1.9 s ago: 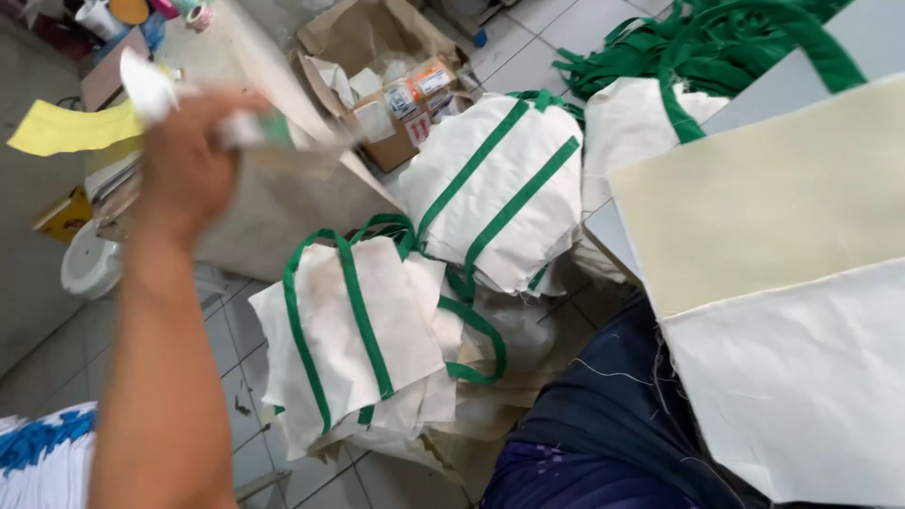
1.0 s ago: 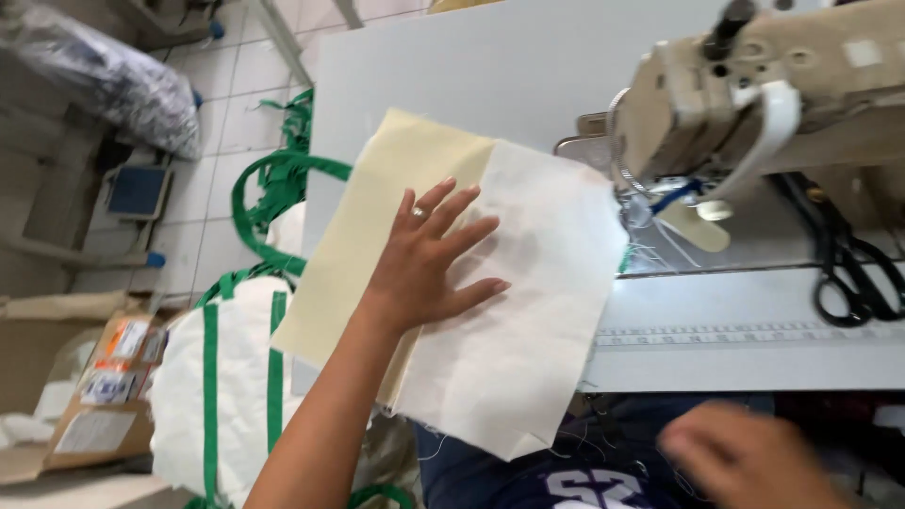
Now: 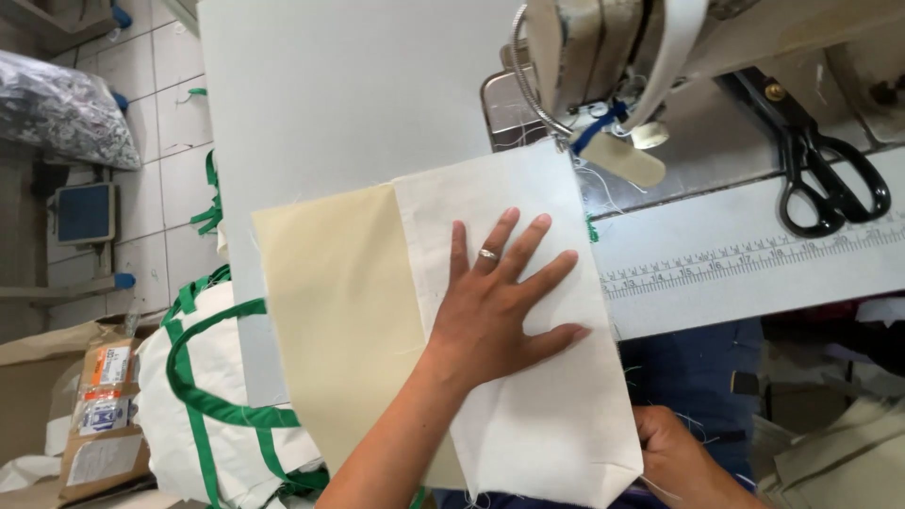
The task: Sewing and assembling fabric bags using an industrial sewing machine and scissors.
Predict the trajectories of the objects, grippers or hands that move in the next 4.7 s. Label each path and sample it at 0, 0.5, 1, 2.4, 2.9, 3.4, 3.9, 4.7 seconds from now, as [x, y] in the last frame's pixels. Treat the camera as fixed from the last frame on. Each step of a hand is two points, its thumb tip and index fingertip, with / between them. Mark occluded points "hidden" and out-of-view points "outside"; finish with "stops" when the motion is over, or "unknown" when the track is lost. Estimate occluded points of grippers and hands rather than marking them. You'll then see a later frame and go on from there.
white and cream tote bag with green handles: [441, 328] [440, 318] [433, 272] [425, 224] [423, 219] [417, 198] [412, 179] [395, 106]
left hand: [582, 333]/[571, 261] [586, 318]/[566, 235] [565, 255]/[547, 169] [615, 346]/[591, 242] [609, 351]/[586, 240] [588, 291]/[578, 210] [583, 295]/[563, 196] [562, 194]/[541, 97]
right hand: [582, 456]/[572, 447] [607, 438]/[593, 436] [606, 403]/[594, 398] [633, 352]/[635, 352] [619, 338]/[599, 301] [642, 365]/[657, 343] [614, 345]/[600, 286] [599, 261]/[581, 186]

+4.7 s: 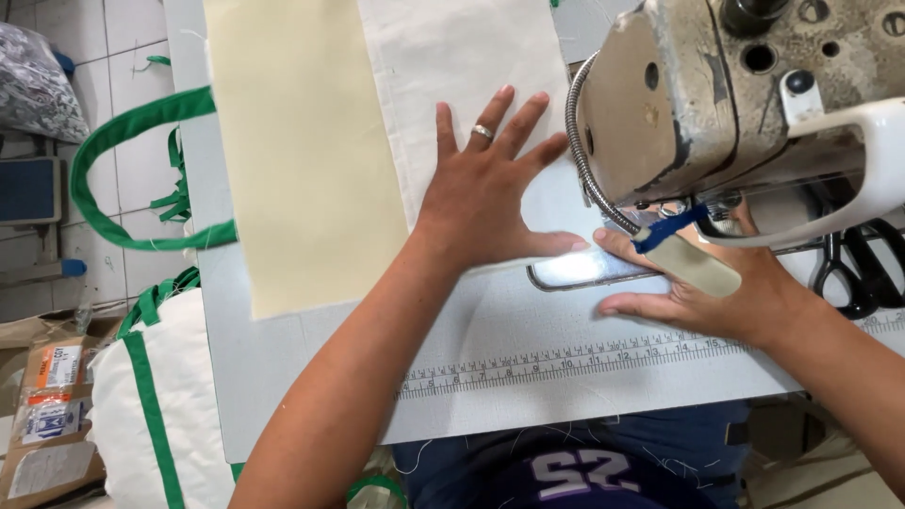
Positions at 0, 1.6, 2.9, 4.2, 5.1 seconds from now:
white and cream tote bag with green handles: [396, 127] [338, 239] [435, 313] [425, 240] [393, 109]
left hand: [584, 254]/[565, 141] [554, 246]/[498, 149] [578, 289]/[567, 229] [603, 379]/[590, 298] [569, 218]/[560, 134]
right hand: [615, 320]/[599, 236] [860, 312]/[858, 301] [602, 316]/[611, 286] [654, 384]/[624, 380] [635, 267]/[627, 244]

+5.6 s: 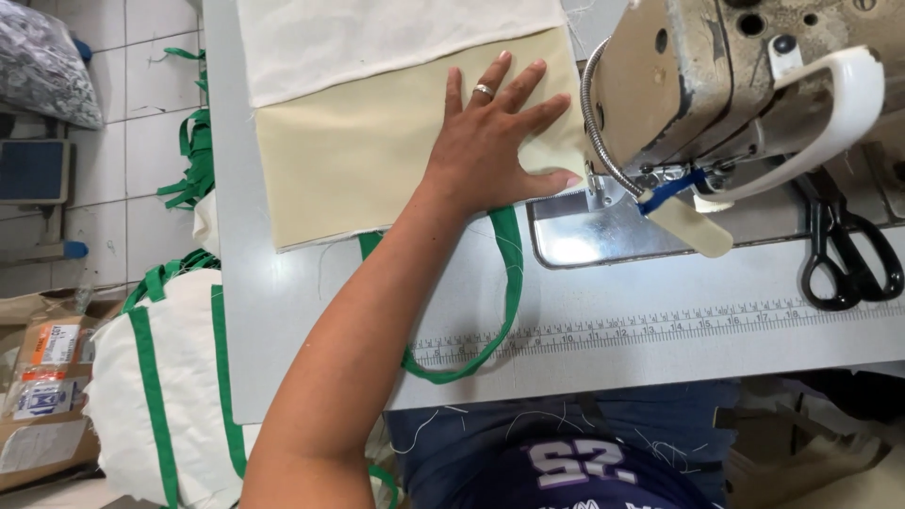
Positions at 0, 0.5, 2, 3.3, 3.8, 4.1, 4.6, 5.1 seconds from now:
white and cream tote bag with green handles: [410, 78] [405, 81] [382, 273] [462, 341] [441, 273] [447, 277] [437, 217] [437, 225]
left hand: [572, 184]/[566, 105] [572, 185]/[562, 106] [442, 378]/[457, 379] [615, 324]/[591, 236] [598, 363]/[589, 304] [613, 399]/[605, 327] [598, 330]/[593, 255] [577, 348]/[572, 326]

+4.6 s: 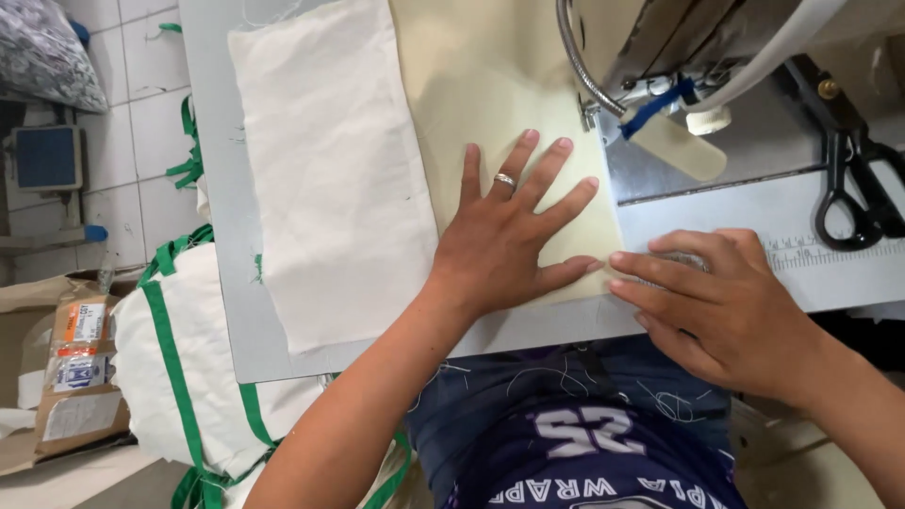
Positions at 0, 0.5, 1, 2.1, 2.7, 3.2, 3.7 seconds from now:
white and cream tote bag with green handles: [424, 156] [427, 164] [420, 154] [389, 62] [387, 39] [409, 287] [462, 310]
left hand: [597, 268]/[591, 189] [574, 285]/[567, 262] [559, 279]/[575, 248] [528, 137]/[557, 107] [531, 141]/[556, 109] [549, 258]/[540, 196] [604, 303]/[591, 257]
right hand: [647, 310]/[616, 290] [656, 308]/[618, 285] [653, 299]/[614, 281] [805, 228]/[768, 178] unknown

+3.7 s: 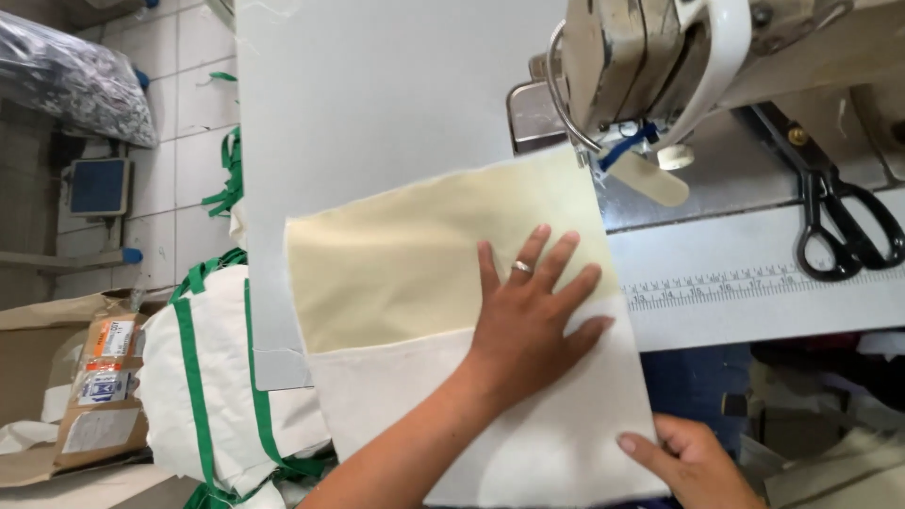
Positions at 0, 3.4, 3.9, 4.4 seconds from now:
white and cream tote bag with green handles: [474, 332] outside stops
white bag panel with green straps: [223, 382] [223, 382] [223, 384] [203, 379]
left hand: [604, 322]/[591, 279] [209, 392]/[207, 393] [285, 459]/[274, 420] [163, 472]/[171, 461]

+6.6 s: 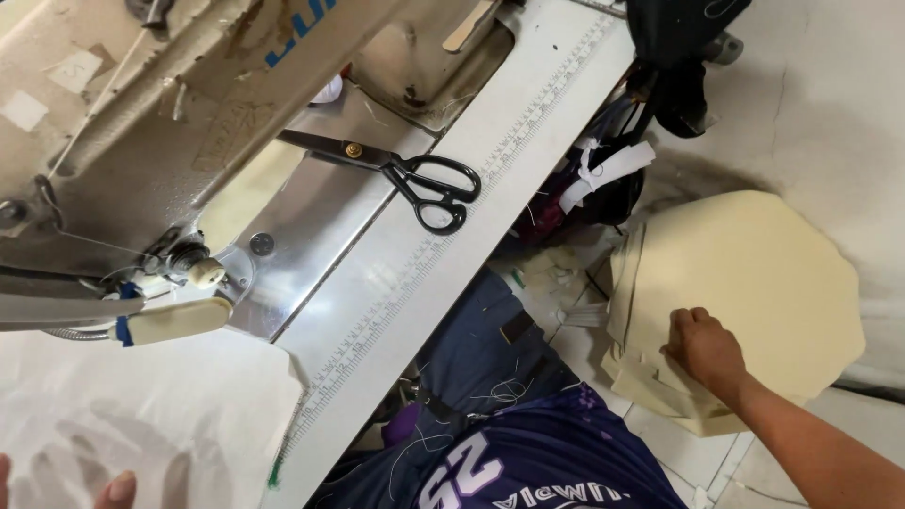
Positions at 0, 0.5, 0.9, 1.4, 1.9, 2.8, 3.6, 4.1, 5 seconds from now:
cream fabric sheet: [742, 297] [744, 297] [463, 365] outside outside outside outside outside outside
right hand: [661, 349]/[680, 334] [678, 306]/[694, 320] [458, 440]/[439, 419] outside [323, 398]/[312, 367] outside [119, 394]/[95, 377] [224, 386]/[210, 340] [254, 381]/[237, 332]

